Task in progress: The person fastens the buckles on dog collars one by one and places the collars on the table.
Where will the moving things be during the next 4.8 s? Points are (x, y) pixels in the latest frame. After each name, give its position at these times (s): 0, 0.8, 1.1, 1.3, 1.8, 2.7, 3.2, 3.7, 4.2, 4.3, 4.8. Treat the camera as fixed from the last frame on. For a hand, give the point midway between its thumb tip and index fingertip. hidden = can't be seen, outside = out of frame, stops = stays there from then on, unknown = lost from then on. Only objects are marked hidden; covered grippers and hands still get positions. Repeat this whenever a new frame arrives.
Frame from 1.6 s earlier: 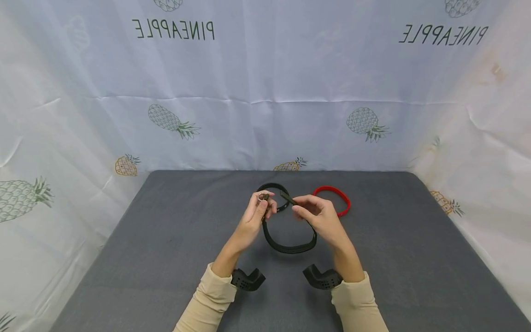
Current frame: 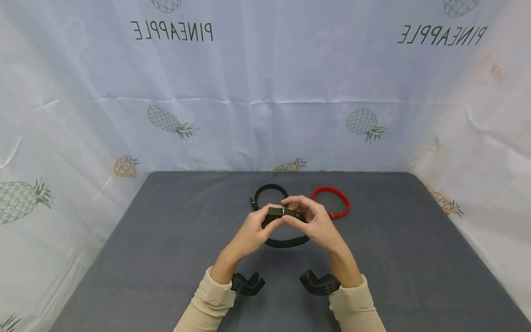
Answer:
left hand: (286, 219) (278, 210) stops

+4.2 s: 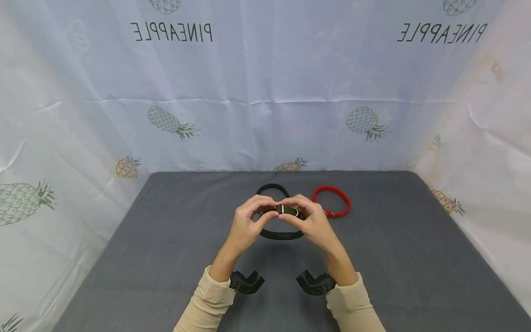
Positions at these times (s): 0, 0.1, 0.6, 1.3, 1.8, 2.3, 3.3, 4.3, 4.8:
left hand: (278, 213) (277, 212) (276, 211) (269, 206) (257, 198) (253, 196) (271, 204) (277, 214) (277, 215)

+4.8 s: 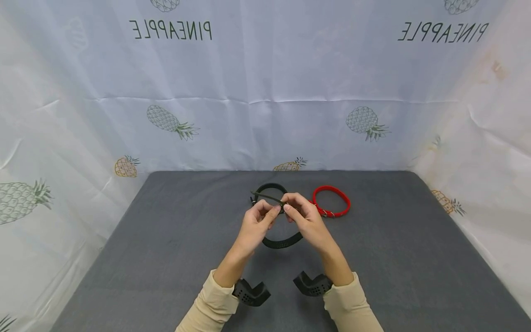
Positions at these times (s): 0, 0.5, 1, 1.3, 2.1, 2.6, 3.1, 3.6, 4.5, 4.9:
right hand: (282, 207) (284, 206) (283, 209) (282, 212) (286, 205) (289, 205) (292, 202) (290, 209) (289, 216) (288, 216)

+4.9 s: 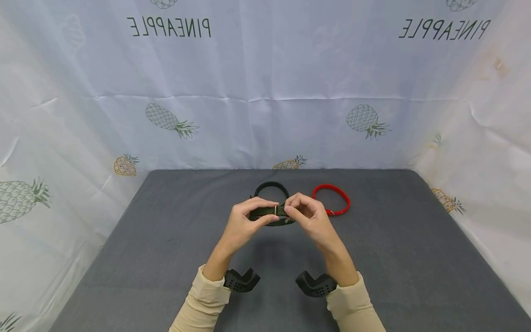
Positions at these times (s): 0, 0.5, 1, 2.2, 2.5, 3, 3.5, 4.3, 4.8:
olive green dog collar: (275, 215) (273, 216) (275, 217) (272, 214) (269, 211) (270, 210) (264, 207) (244, 199) (236, 195)
left hand: (278, 215) (279, 215) (276, 212) (266, 203) (258, 198) (256, 200) (246, 201) (198, 190) (181, 189)
right hand: (288, 215) (288, 213) (290, 211) (289, 210) (291, 213) (295, 213) (285, 213) (261, 207) (246, 206)

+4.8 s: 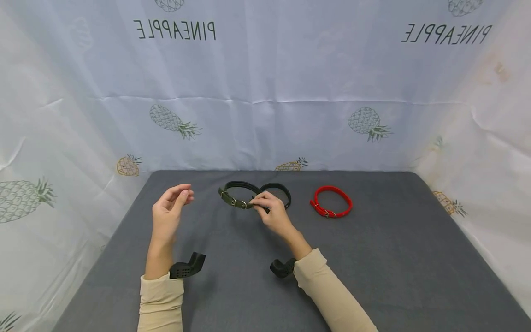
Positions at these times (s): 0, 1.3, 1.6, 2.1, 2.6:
olive green dog collar: (240, 196) (229, 198) (227, 198) stops
right hand: (249, 207) (232, 207) (231, 209) (226, 209) (226, 208)

